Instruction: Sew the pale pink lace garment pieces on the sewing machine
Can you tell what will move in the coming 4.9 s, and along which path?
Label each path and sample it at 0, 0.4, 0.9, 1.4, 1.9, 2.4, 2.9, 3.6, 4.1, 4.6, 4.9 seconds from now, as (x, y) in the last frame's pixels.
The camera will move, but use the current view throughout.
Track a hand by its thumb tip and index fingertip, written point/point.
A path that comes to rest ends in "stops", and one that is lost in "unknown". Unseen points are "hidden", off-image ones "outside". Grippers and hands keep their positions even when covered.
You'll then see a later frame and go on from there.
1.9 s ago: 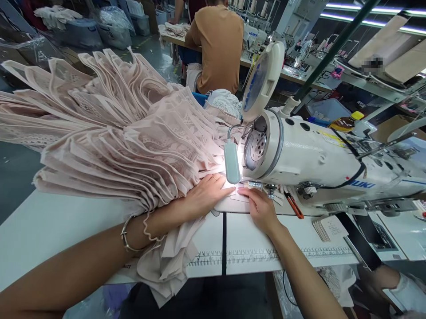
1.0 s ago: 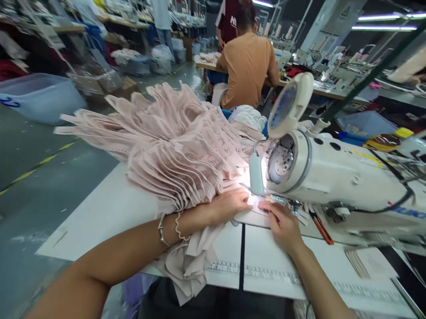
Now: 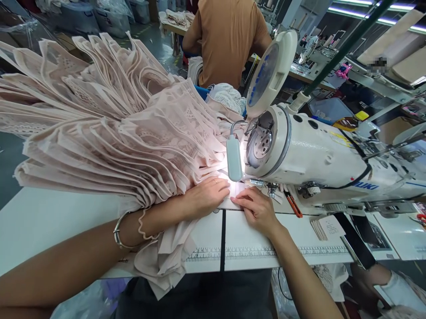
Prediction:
pale pink lace garment piece: (176, 149) (176, 148) (180, 149) (179, 147) (181, 145) (186, 139) (186, 140) (186, 137) (185, 136) (183, 138) (181, 135)
left hand: (223, 194)/(223, 199) (220, 193)/(224, 198) (223, 193)/(229, 193) (227, 192)/(229, 187) (222, 185)/(220, 190) (226, 176)/(226, 182) (227, 179)/(226, 186) (226, 177)/(227, 185) (227, 178)/(227, 183) (209, 170)/(213, 171) (201, 199)/(207, 201)
right hand: (245, 199)/(231, 201) (246, 198)/(230, 198) (245, 197)/(229, 192) (245, 196)/(231, 184) (247, 195)/(234, 185) (250, 194)/(236, 187) (250, 196)/(234, 184) (246, 194)/(234, 182) (246, 193)/(234, 181) (247, 189)/(238, 182) (229, 197)/(224, 192)

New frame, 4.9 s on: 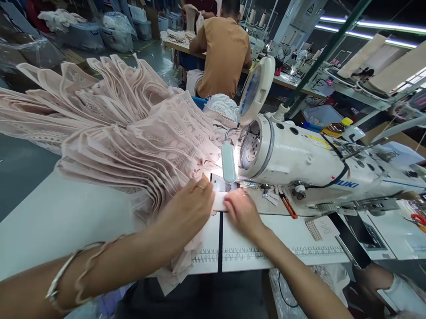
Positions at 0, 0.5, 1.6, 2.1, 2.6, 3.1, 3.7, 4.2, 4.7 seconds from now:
pale pink lace garment piece: hidden (181, 181) (180, 172) (182, 174) (185, 171) (183, 173) (183, 171) (181, 169) (177, 169)
stack of pale pink lace garment pieces: (126, 167) hidden (112, 167) stops
small pale pink fabric tab: hidden hidden (245, 205) (237, 202) (235, 196) (234, 198) (234, 198) (235, 198) (235, 194)
right hand: (226, 199)/(221, 195) (225, 216)/(229, 217) (257, 196)/(255, 199) (250, 205)/(244, 205) (238, 194)/(237, 198) (238, 194)/(236, 198) (244, 199)/(229, 191) (245, 198)/(230, 187) (246, 197)/(230, 186)

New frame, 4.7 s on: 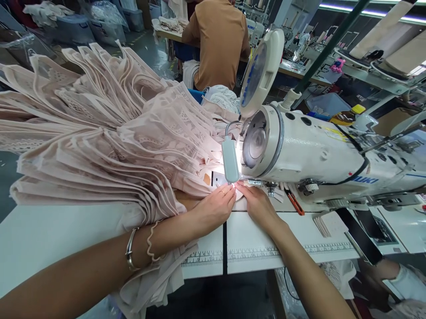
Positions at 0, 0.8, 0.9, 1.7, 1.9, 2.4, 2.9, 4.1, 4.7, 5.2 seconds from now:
pale pink lace garment piece: (176, 168) (175, 168) (176, 168) (177, 161) (177, 163) (177, 160) (177, 161) (175, 161) (183, 155) (182, 149)
left hand: (228, 200)/(237, 193) (228, 196)/(233, 193) (228, 196)/(233, 192) (222, 190)/(222, 194) (219, 192)/(223, 194) (225, 194)/(226, 199) (226, 195)/(223, 200) (227, 198)/(227, 190) (228, 193)/(221, 191) (217, 187)/(217, 192)
right hand: (250, 195)/(232, 184) (247, 194)/(232, 184) (248, 194)/(232, 185) (249, 197)/(232, 188) (249, 196)/(233, 188) (249, 195)/(235, 196) (248, 198)/(233, 200) (245, 197)/(231, 192) (248, 196)/(232, 185) unknown

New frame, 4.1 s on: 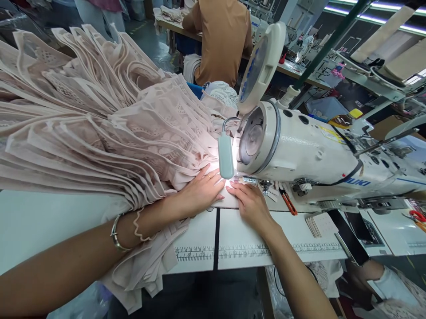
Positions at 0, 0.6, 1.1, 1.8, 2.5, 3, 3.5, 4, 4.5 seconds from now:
pale pink lace garment piece: (170, 155) (173, 150) (168, 143) (168, 146) (169, 142) (169, 141) (169, 144) (175, 139) (175, 139)
stack of pale pink lace garment pieces: (83, 164) (83, 164) (83, 164) (83, 164) (83, 164) (83, 164) (83, 164) (83, 164) (85, 173)
left hand: (221, 195)/(222, 187) (223, 190)/(216, 188) (212, 184)/(212, 189) (217, 175)/(224, 179) unknown

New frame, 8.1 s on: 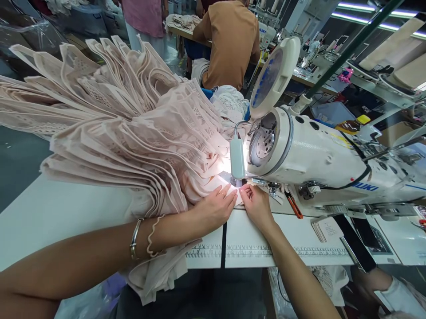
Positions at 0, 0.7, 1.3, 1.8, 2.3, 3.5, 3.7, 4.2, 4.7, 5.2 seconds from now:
pale pink lace garment piece: (186, 168) (186, 166) (182, 164) (183, 163) (185, 161) (183, 157) (184, 158) (183, 157) (179, 157) (180, 155)
small pale pink fabric tab: (240, 195) (239, 193) (240, 192) (239, 189) (238, 189) (238, 189) (236, 189) (237, 188) (235, 187) (234, 185)
left hand: (227, 202)/(236, 196) (232, 201)/(239, 194) (230, 197)/(237, 193) (231, 195)/(236, 190) (231, 194)/(235, 188) (227, 189)/(232, 189) (228, 191)/(228, 195) (227, 192)/(224, 197) (221, 193)/(225, 195) (225, 191)/(227, 191)
right hand: (242, 189)/(241, 194) (250, 195)/(235, 184) (252, 195)/(234, 182) (252, 193)/(234, 182) (250, 193)/(235, 185) (254, 193)/(239, 190) (252, 195)/(237, 194) (247, 198)/(233, 200) (248, 198)/(232, 197) (247, 197)/(232, 191)

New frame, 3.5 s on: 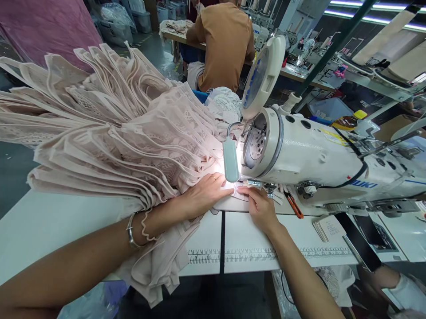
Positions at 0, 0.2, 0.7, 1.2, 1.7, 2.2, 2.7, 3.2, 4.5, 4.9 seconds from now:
pale pink lace garment piece: (178, 161) (179, 163) (178, 161) (174, 161) (175, 159) (179, 157) (187, 154) (184, 150) stops
left hand: (225, 192)/(230, 192) (225, 193)/(225, 198) (224, 195)/(222, 200) (218, 195)/(223, 198) (223, 194)/(225, 194) (226, 192)/(228, 185) (221, 187)/(220, 192) (225, 183)/(224, 187) (227, 183)/(230, 184) (228, 182)/(229, 183)
right hand: (252, 194)/(237, 192) (250, 196)/(235, 196) (244, 200)/(231, 203) (246, 200)/(230, 199) (246, 199)/(230, 193) (247, 199)/(230, 186) (247, 195)/(235, 182) (248, 197)/(235, 187) (245, 195)/(233, 184) (244, 194)/(234, 182)

